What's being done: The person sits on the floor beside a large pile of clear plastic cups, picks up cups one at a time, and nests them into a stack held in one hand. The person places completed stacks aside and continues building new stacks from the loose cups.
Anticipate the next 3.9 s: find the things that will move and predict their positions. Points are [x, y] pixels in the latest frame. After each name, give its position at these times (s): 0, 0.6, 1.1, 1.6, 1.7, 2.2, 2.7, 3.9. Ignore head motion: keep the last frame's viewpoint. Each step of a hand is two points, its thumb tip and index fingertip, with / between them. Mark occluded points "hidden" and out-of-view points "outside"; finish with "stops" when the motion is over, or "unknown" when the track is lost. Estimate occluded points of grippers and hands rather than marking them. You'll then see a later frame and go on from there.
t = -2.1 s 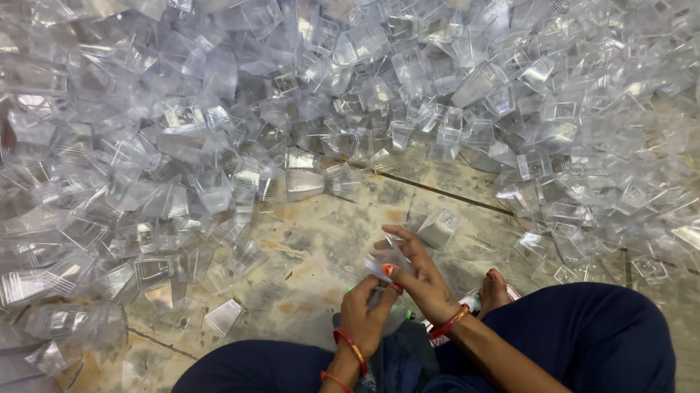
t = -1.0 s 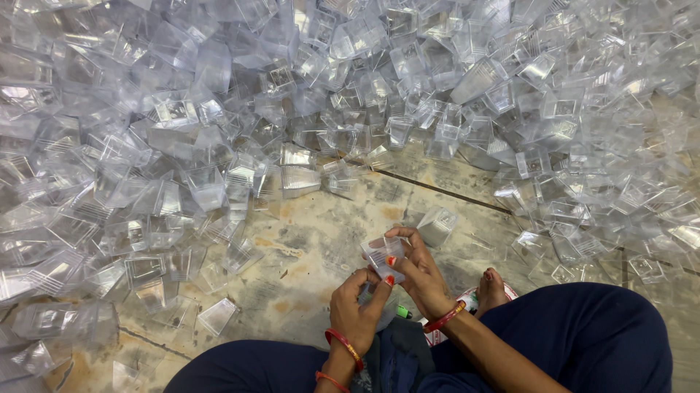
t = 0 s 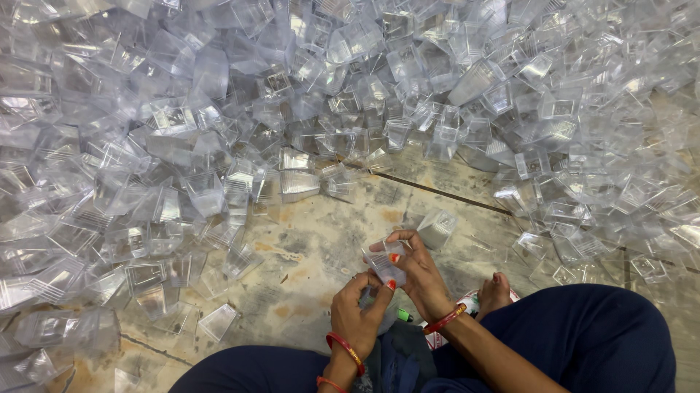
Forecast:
stack of clear plastic cups: [385, 264] [355, 292] [335, 292] [345, 288] [338, 290] [350, 283] stops
clear plastic cup: hidden hidden hidden hidden [326, 175] [342, 227] hidden hidden
left hand: [390, 285]/[381, 290] [345, 262]/[343, 248] [312, 263]/[324, 252] [332, 261]/[333, 254] [325, 260]/[323, 250] [348, 258]/[338, 242] [333, 257]/[330, 246] [337, 258]/[335, 248]
right hand: [396, 258]/[391, 238] [378, 262]/[362, 255] [341, 183]/[340, 184] [327, 190]/[328, 177] [324, 181]/[326, 172] [341, 209]/[335, 215] [336, 154]/[334, 159] [438, 222]/[460, 200]

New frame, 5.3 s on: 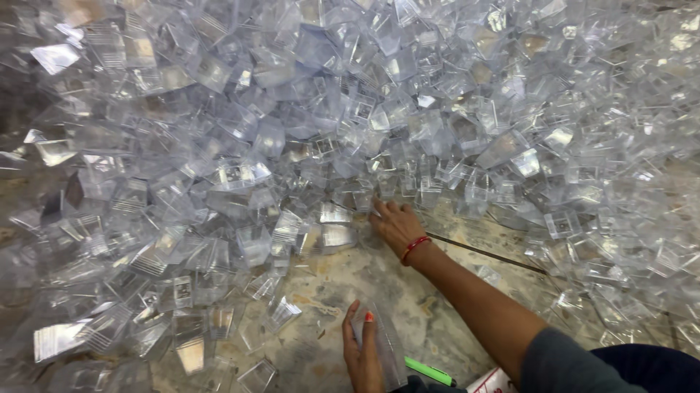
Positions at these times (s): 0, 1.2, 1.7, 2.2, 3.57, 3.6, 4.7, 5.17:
stack of clear plastic cups: [383, 347] [389, 336] [395, 341] [391, 336] outside outside hidden hidden
left hand: [367, 316]/[357, 301] [390, 315]/[367, 292] [397, 318]/[372, 293] [392, 314]/[370, 291] outside outside outside outside
right hand: [379, 223]/[373, 216] [394, 249]/[398, 241] [424, 219]/[443, 211] [392, 218]/[389, 208] [457, 347]/[451, 322] [454, 345]/[447, 317] [453, 386]/[447, 370] outside/[439, 373]

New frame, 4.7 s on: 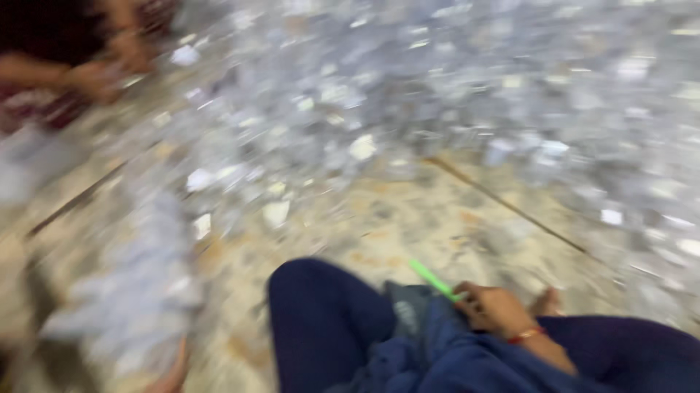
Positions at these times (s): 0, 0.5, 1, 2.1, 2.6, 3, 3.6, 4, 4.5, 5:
stack of clear plastic cups: hidden hidden hidden hidden hidden [467, 227] [416, 231] [413, 239] [429, 238] [432, 235]
left hand: [145, 354]/[187, 319] [266, 218]/[236, 214] [361, 175]/[329, 196] [418, 151]/[415, 153] [451, 173]/[447, 178] [440, 233]/[443, 225] [410, 209]/[429, 202] [405, 220]/[423, 217] [411, 221]/[434, 219] [419, 220]/[435, 212]
right hand: [458, 304]/[458, 294] [453, 303]/[450, 289] [446, 294]/[445, 281] [460, 268]/[454, 265] [462, 257]/[461, 267] [497, 237]/[514, 214] [579, 226]/[588, 211] [588, 213]/[592, 205] [558, 201]/[593, 170] [573, 194]/[591, 191]

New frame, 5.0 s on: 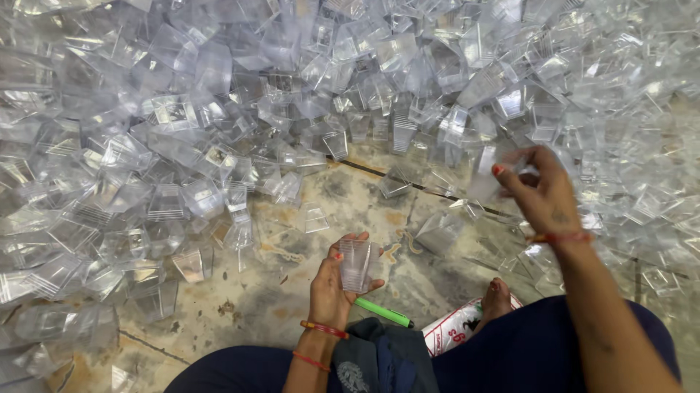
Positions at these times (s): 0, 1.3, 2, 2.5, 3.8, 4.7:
stack of clear plastic cups: [358, 265] [341, 290] [325, 288] [345, 298] [352, 280] [352, 278]
clear plastic cup: [395, 183] [395, 183] [375, 192] hidden hidden hidden
left hand: [337, 254]/[354, 233] [347, 274]/[321, 238] [292, 266]/[310, 238] [326, 270]/[343, 244] [332, 302]/[326, 237] [334, 295]/[324, 237]
right hand: [495, 174]/[510, 162] [346, 239]/[337, 252] [374, 196]/[376, 161] [350, 256]/[337, 223] [362, 320]/[367, 230] [360, 318]/[364, 230]

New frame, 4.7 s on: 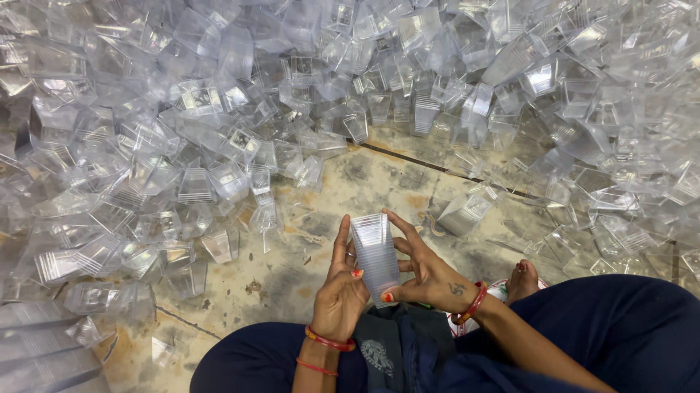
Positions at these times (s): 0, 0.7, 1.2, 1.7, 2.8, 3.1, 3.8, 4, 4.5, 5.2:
stack of clear plastic cups: [376, 258] [374, 259] [375, 259] [374, 259] [373, 260] [373, 262] [372, 265] [372, 266] [371, 269] [345, 274]
left hand: [359, 273]/[347, 218] [352, 262]/[346, 218] [353, 260]/[346, 219] [350, 256]/[346, 218] [349, 251]/[347, 221] [346, 247]/[347, 222] [346, 247]/[346, 225] [347, 247]/[347, 226] [344, 247]/[346, 230] [311, 251]/[321, 237]
right hand: [385, 296]/[387, 210] [384, 297]/[386, 211] [384, 296]/[386, 210] [384, 297]/[385, 212] [384, 297]/[384, 213] [383, 299]/[383, 215] [384, 301]/[381, 218] [384, 301]/[381, 218] [382, 305]/[378, 221] [367, 238]/[359, 215]

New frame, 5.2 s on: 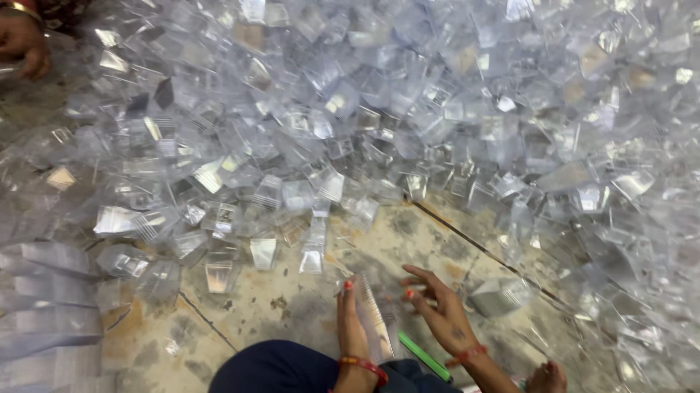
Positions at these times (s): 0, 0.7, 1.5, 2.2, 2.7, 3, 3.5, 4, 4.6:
stack of clear plastic cups: [370, 319] [387, 315] [373, 312] outside outside outside hidden hidden hidden
left hand: [346, 285]/[354, 275] [360, 284]/[366, 276] [366, 278]/[348, 256] outside outside outside outside [187, 311]/[195, 282] [369, 189]/[349, 166]
right hand: [409, 290]/[404, 266] [400, 299]/[388, 266] [349, 216]/[352, 212] [456, 349]/[454, 336] [445, 373]/[442, 360] [449, 382]/[445, 369] outside/[440, 384] [432, 387]/[429, 379] [419, 361]/[413, 356]

